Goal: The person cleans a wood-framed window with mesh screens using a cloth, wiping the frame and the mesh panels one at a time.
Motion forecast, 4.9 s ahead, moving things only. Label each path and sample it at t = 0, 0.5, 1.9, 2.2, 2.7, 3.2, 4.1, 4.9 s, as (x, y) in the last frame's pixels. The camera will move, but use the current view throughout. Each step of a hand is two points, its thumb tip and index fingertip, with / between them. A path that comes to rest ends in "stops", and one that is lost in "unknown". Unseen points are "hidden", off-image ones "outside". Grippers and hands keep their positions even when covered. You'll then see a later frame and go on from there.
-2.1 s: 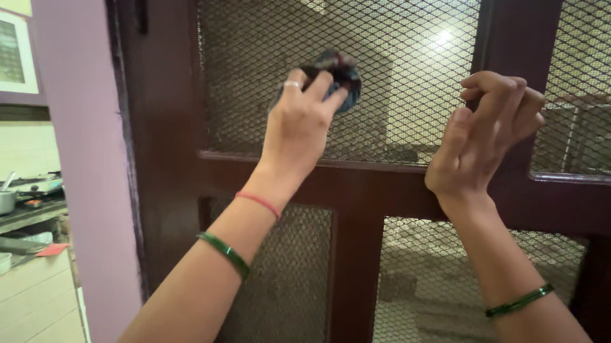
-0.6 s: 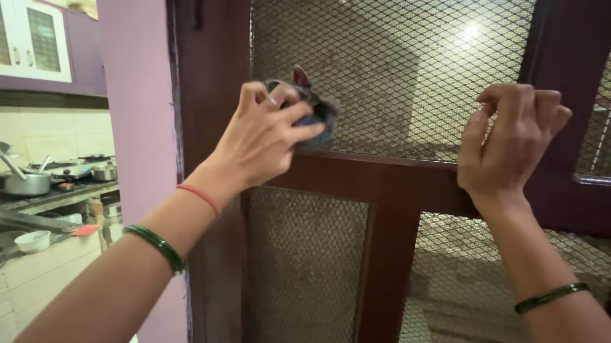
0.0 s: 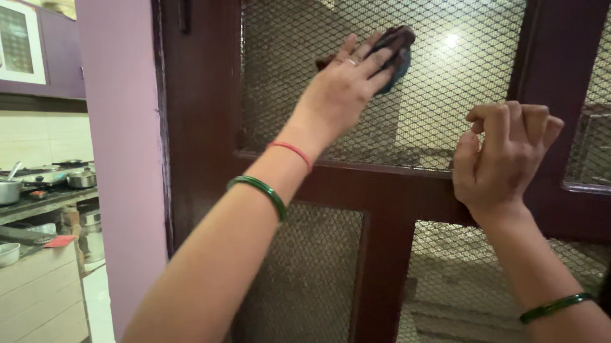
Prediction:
dark patterned cleaning cloth: (387, 57) (291, 89) (270, 32) (262, 58) (246, 98) (249, 122) (361, 133) (267, 60)
left hand: (359, 84)/(395, 58) (287, 106)/(299, 97) (252, 60)/(271, 38) (260, 85)/(266, 67) (258, 126)/(248, 109) (267, 135)/(260, 142) (345, 130)/(341, 138) (261, 65)/(248, 57)
right hand: (474, 132)/(475, 131) (424, 116)/(425, 116) (409, 116)/(412, 108) (411, 120)/(410, 111) (412, 121)/(410, 117) (411, 120)/(407, 124) (425, 121)/(416, 128) (421, 123)/(417, 130)

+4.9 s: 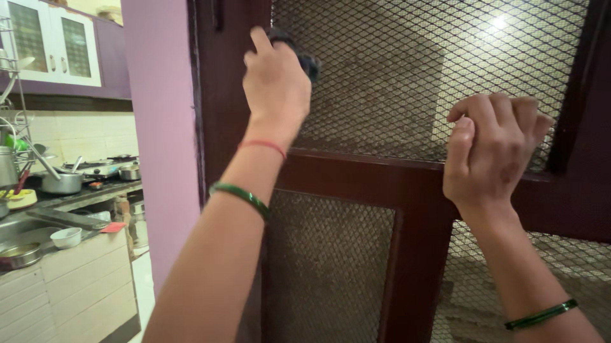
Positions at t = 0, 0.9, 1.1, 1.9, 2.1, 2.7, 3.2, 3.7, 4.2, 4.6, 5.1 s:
dark patterned cleaning cloth: (298, 59) (293, 157) (306, 150) (416, 144) (405, 149) (339, 151) (291, 122) (300, 148) (338, 159) (281, 139) (375, 148)
left hand: (292, 64)/(279, 57) (287, 124)/(278, 125) (302, 121)/(294, 123) (404, 135)/(425, 137) (392, 143)/(405, 146) (325, 141)/(341, 140) (274, 114)/(289, 105) (279, 134)/(297, 127) (329, 140)/(349, 134) (266, 124)/(288, 120) (352, 146)/(377, 133)
right hand: (462, 120)/(457, 128) (468, 123)/(457, 130) (467, 126)/(459, 132) (520, 122)/(481, 124) (518, 124)/(482, 125) (501, 114)/(475, 124) (490, 115)/(465, 124) (485, 118)/(461, 128) (492, 119)/(466, 127) (499, 114)/(470, 126) (522, 117)/(479, 123)

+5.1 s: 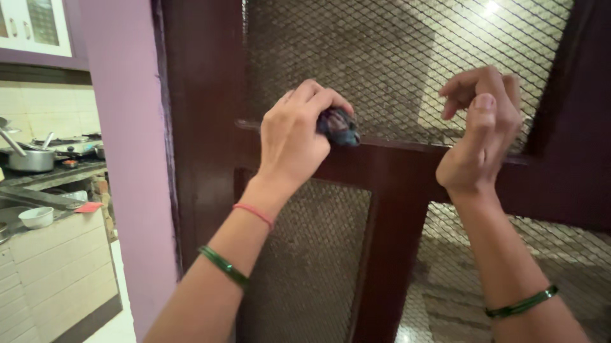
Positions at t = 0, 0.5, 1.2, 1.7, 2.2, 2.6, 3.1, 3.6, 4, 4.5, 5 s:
dark patterned cleaning cloth: (336, 127) (459, 126) (496, 184) (536, 148) (541, 146) (467, 142) (336, 140) (236, 137) (485, 143) (356, 137) (199, 141)
left hand: (313, 124)/(338, 111) (442, 128)/(475, 108) (468, 137)/(492, 115) (567, 190)/(577, 132) (518, 174)/(551, 147) (433, 168)/(476, 152) (320, 162)/(351, 142) (242, 142)/(254, 133) (465, 166)/(476, 149) (349, 161)/(354, 152) (189, 163)/(199, 119)
right hand: (482, 94)/(444, 101) outside/(549, 97) outside/(602, 126) outside/(596, 130) outside/(601, 130) outside/(603, 128) (604, 131)/(597, 130) (584, 141)/(588, 127) (572, 143)/(576, 130) (589, 143)/(569, 141) (608, 129)/(590, 116)

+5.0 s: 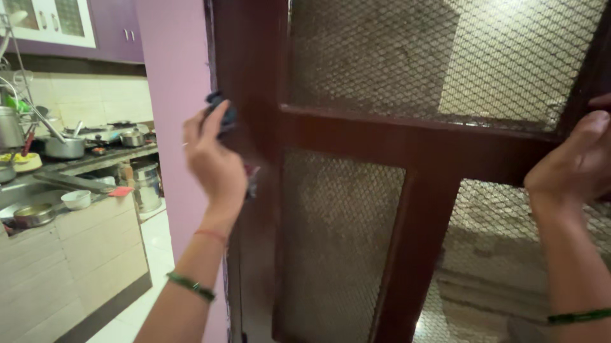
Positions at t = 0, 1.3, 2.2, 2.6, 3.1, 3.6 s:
dark patterned cleaning cloth: (225, 129) (420, 215) (403, 131) (577, 148) (550, 231) (321, 239)
left hand: (217, 147)/(226, 109) (420, 239)/(432, 220) (401, 166)/(416, 129) (573, 173)/(584, 152) (511, 244)/(561, 239) (311, 211)/(319, 190)
right hand: (601, 120)/(587, 108) outside outside outside outside (451, 207)/(428, 202)

